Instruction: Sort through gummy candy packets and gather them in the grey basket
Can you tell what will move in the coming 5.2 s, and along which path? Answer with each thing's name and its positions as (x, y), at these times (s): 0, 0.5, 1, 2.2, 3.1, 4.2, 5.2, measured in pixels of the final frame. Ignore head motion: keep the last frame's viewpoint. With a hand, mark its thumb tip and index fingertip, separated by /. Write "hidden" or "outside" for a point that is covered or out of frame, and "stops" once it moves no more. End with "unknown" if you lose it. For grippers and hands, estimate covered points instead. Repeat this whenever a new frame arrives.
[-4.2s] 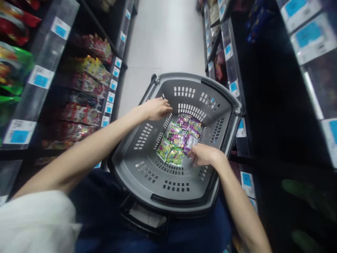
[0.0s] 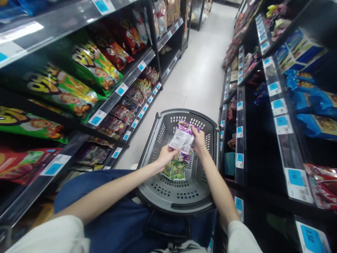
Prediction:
purple gummy candy packet: (183, 138) (184, 139) (183, 139) (175, 129) (180, 142) (171, 148) (116, 129)
left hand: (183, 150)/(179, 148) (185, 151)/(181, 150) (185, 152)/(181, 150) (178, 134)/(176, 126) (184, 154)/(183, 156) (176, 152)/(181, 139) (115, 132)/(112, 125)
right hand: (191, 126)/(189, 130) (191, 126)/(189, 130) (189, 126)/(188, 131) (186, 126)/(186, 125) (183, 132)/(185, 132) (172, 144)/(171, 145) (176, 136)/(174, 135)

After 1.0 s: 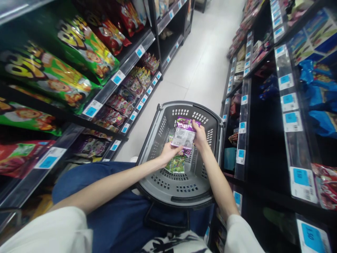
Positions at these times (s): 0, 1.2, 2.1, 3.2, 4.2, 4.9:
purple gummy candy packet: (185, 134) (177, 124) (181, 137) (172, 143) (113, 122) (97, 146)
left hand: (186, 147)/(182, 145) (180, 129)/(177, 120) (186, 149)/(184, 151) (177, 147)/(182, 134) (112, 126)/(109, 117) (92, 147)/(92, 142)
right hand: (192, 121)/(190, 126) (188, 121)/(188, 120) (185, 126)/(186, 126) (173, 139)/(171, 140) (177, 131)/(176, 129) (174, 136)/(173, 135)

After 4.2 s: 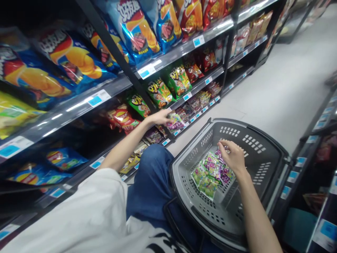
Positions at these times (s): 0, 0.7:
purple gummy candy packet: (174, 122) (157, 137)
left hand: (173, 124)/(173, 119) (155, 137)/(156, 134)

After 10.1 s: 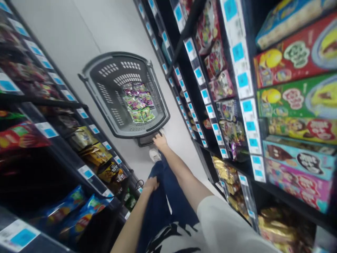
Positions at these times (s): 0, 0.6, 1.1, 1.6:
grey plastic shopping basket: (128, 97) (147, 131) (156, 147) (160, 151)
left hand: (157, 182)/(156, 178) (171, 200)/(166, 196) (179, 194)/(180, 186) (165, 189)/(167, 177)
right hand: (155, 141)/(154, 139) (174, 166)/(172, 164) (184, 178)/(182, 177) (176, 166)/(173, 165)

